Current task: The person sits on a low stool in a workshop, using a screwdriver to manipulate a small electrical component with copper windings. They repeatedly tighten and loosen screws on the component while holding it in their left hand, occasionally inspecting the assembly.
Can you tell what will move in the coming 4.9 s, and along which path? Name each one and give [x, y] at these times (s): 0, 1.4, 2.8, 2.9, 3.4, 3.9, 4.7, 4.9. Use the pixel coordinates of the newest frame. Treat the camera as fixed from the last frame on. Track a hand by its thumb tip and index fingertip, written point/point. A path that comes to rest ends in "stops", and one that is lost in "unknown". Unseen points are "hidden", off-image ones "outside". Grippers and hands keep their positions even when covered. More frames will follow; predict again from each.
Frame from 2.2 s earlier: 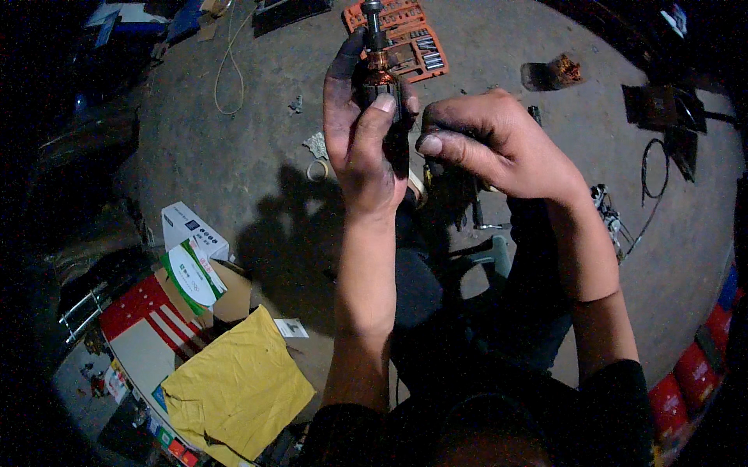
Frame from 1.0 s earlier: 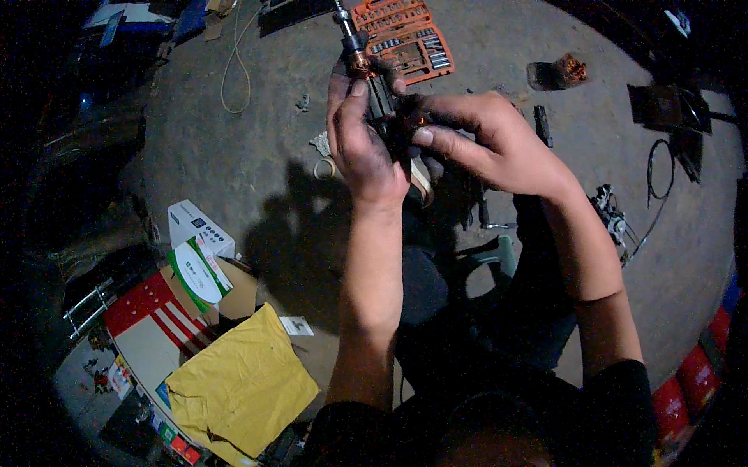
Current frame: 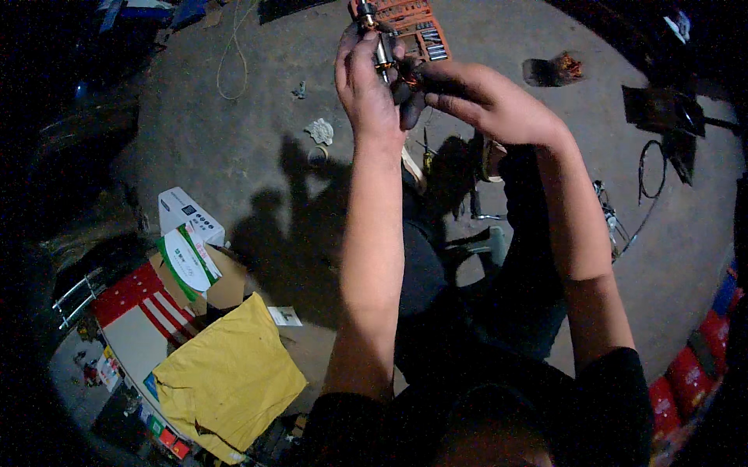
motor armature with worm shaft: [376, 37] hidden [317, 59] [316, 65] [322, 85] [347, 77] [376, 69] [389, 67]
bundle of loose copper wire: [413, 79] hidden [370, 87] [370, 100] [352, 110] [377, 122] [410, 114] hidden
bent-tip screwdriver with black and yellow handle: hidden hidden hidden hidden hidden hidden [474, 80] [501, 50]
left hand: [370, 38]/[376, 26] [359, 24]/[377, 26] [292, 69]/[321, 43] [293, 78]/[322, 50] [305, 92]/[321, 75] [333, 77]/[348, 71] [389, 85]/[369, 47] [408, 84]/[376, 42]
right hand: [435, 100]/[416, 73] [426, 79]/[420, 39] [409, 89]/[402, 73] [410, 96]/[402, 82] [444, 148]/[456, 146] [461, 157]/[473, 153] [477, 81]/[483, 79] [505, 50]/[493, 55]

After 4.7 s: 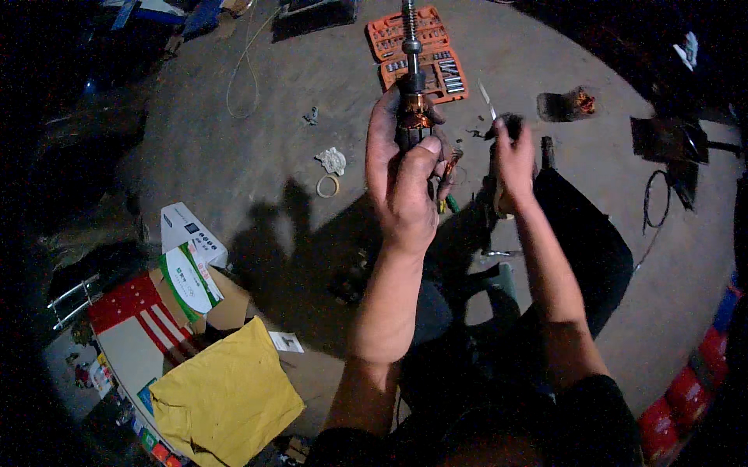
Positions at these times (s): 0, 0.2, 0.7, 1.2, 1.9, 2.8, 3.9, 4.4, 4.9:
motor armature with worm shaft: [415, 119] [431, 120] [451, 126] [455, 128] [428, 113] [432, 110] [432, 107] [432, 106] [426, 104]
bundle of loose copper wire: [449, 173] hidden hidden hidden [479, 150] [486, 164] [474, 156] [475, 155] [470, 148]
bent-tip screwdriver with black and yellow handle: [497, 121] [538, 102] [513, 154] [513, 155] [508, 153] [535, 143] [501, 148] stops
left hand: [430, 141]/[407, 92] [451, 142]/[417, 89] [471, 138]/[425, 83] [469, 132]/[416, 73] [467, 129]/[418, 78] [438, 118]/[440, 87] [412, 109]/[439, 97] [411, 111]/[445, 99] [405, 106]/[430, 100]
right hand: [500, 123]/[505, 121] [544, 104]/[528, 106] [517, 161]/[510, 166] [517, 163]/[511, 168] [505, 165]/[502, 158] [539, 156]/[526, 153] [505, 159]/[497, 156] [503, 159]/[499, 153] [497, 166]/[500, 142]

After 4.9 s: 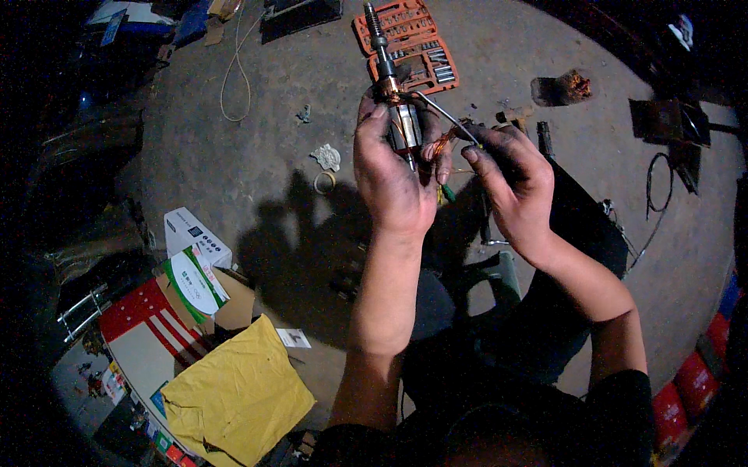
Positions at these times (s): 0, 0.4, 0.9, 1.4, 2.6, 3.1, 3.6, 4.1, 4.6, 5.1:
motor armature with worm shaft: [395, 102] [404, 101] [409, 99] [405, 99] [387, 106] [396, 101] [399, 99] [404, 105] [400, 105] [429, 107]
bundle of loose copper wire: [443, 142] [450, 145] [450, 156] [443, 158] [442, 150] [444, 154] [443, 157] [440, 165] [435, 167] [451, 178]
bent-tip screwdriver with black and yellow handle: [477, 142] [475, 146] [472, 144] [471, 140] [466, 135] stops
left hand: [374, 106]/[400, 97] [392, 103]/[416, 94] [394, 110]/[416, 96] [388, 97]/[426, 97] [358, 101]/[406, 102] [367, 103]/[415, 95] [372, 101]/[414, 101] [380, 106]/[413, 114] [380, 105]/[410, 109] [398, 108]/[435, 127]
right hand: [474, 157]/[477, 134] [470, 159]/[472, 136] [470, 156]/[467, 144] [474, 148]/[467, 143] [469, 144]/[463, 145] [471, 144]/[464, 142] [470, 143]/[463, 143] [470, 147]/[466, 150] [465, 148]/[463, 154] [467, 143]/[459, 154]

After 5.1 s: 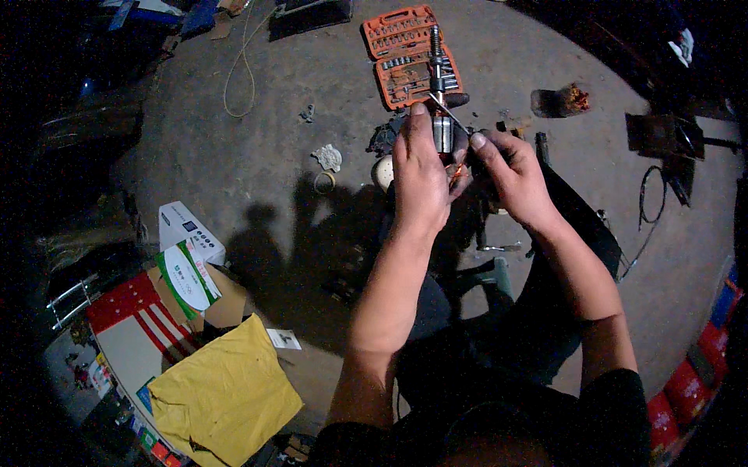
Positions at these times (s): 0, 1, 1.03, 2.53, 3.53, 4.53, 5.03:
motor armature with worm shaft: [439, 104] [426, 79] [426, 80] [475, 66] [463, 61] stops
bundle of loose copper wire: [457, 172] [448, 118] [448, 119] [481, 111] [475, 110] [493, 131] [481, 117]
bent-tip screwdriver with black and yellow handle: [471, 134] [474, 166] [474, 166] hidden hidden hidden hidden
left hand: [411, 104]/[444, 124] [429, 104]/[407, 66] [429, 104]/[407, 65] [470, 91]/[460, 70] [463, 86]/[440, 60] [465, 91]/[441, 61] [476, 95]/[434, 54]
right hand: [472, 141]/[464, 152] [467, 152]/[476, 149] [466, 143]/[474, 141] [503, 78]/[486, 76] [490, 78]/[483, 65] [496, 74]/[493, 59] [485, 83]/[485, 65]

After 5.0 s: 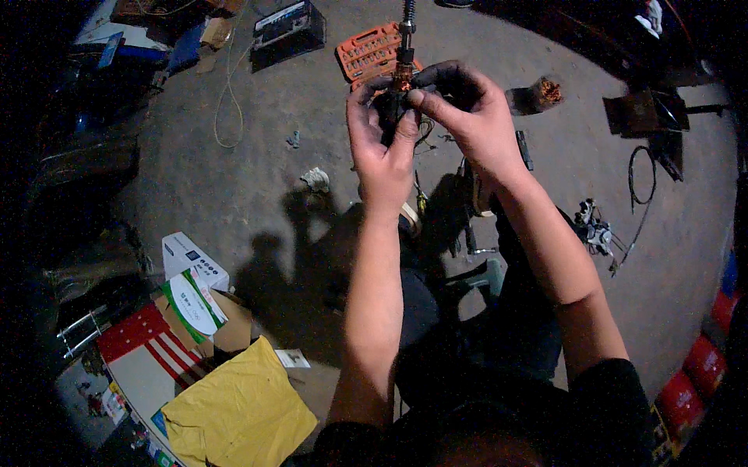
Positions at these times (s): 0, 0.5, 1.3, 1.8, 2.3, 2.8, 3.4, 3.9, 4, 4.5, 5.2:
motor armature with worm shaft: [402, 85] [355, 89] [312, 149] [337, 115] [323, 114] [333, 115] stops
bundle of loose copper wire: [422, 128] [394, 150] [359, 178] [379, 137] [375, 132] [378, 137] stops
bent-tip screwdriver with black and yellow handle: hidden hidden hidden [454, 121] [425, 136] [420, 142] stops
left hand: [413, 110]/[375, 80] [356, 107]/[357, 95] [311, 150]/[320, 141] [329, 129]/[335, 110] [312, 128]/[319, 107] [323, 128]/[331, 104] stops
right hand: [419, 98]/[420, 81] [461, 64]/[457, 67] [457, 189]/[469, 190] [454, 133]/[459, 136] [438, 150]/[438, 162] [430, 159]/[437, 166] stops

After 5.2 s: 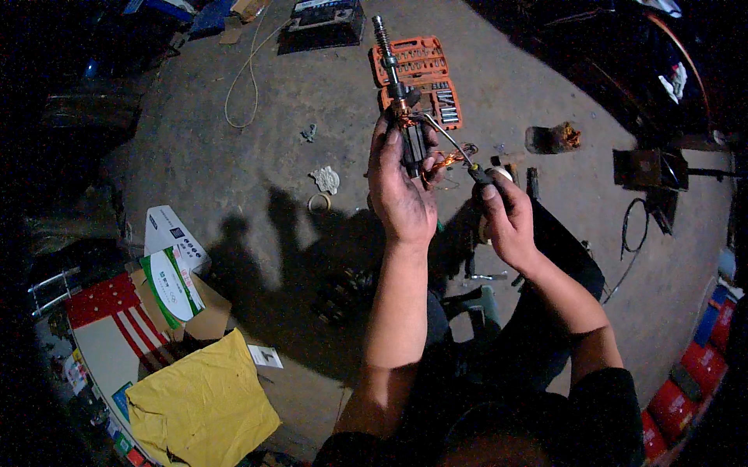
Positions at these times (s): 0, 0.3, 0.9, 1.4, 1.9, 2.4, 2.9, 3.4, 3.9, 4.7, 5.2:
motor armature with worm shaft: [404, 119] [408, 120] [412, 118] [415, 118] [417, 115] [417, 120] [416, 119] [418, 119] [420, 117] [443, 115] [464, 116]
bundle of loose copper wire: [451, 159] [452, 160] [456, 156] [454, 154] [451, 151] [449, 148] [446, 145] [446, 146] [442, 144] hidden hidden
bent-tip screwdriver with black and yellow handle: [475, 168] [474, 169] [474, 169] [474, 169] [475, 170] [467, 181] [495, 164] [491, 167] [493, 167] [506, 163] [525, 142]
left hand: [389, 133]/[401, 115] [389, 134]/[401, 118] [395, 130]/[405, 113] [408, 131]/[407, 107] [421, 131]/[405, 101] [418, 133]/[410, 115] [402, 130]/[411, 107] [406, 128]/[412, 106] [416, 130]/[416, 107] [445, 131]/[433, 109] [459, 127]/[455, 117]
right hand: [484, 188]/[483, 197] [484, 189]/[483, 198] [484, 188]/[482, 197] [484, 190]/[483, 194] [486, 191]/[484, 197] [483, 197]/[488, 207] [507, 181]/[510, 196] [503, 184]/[508, 198] [504, 187]/[513, 196] [518, 181]/[528, 189] [537, 162]/[529, 182]

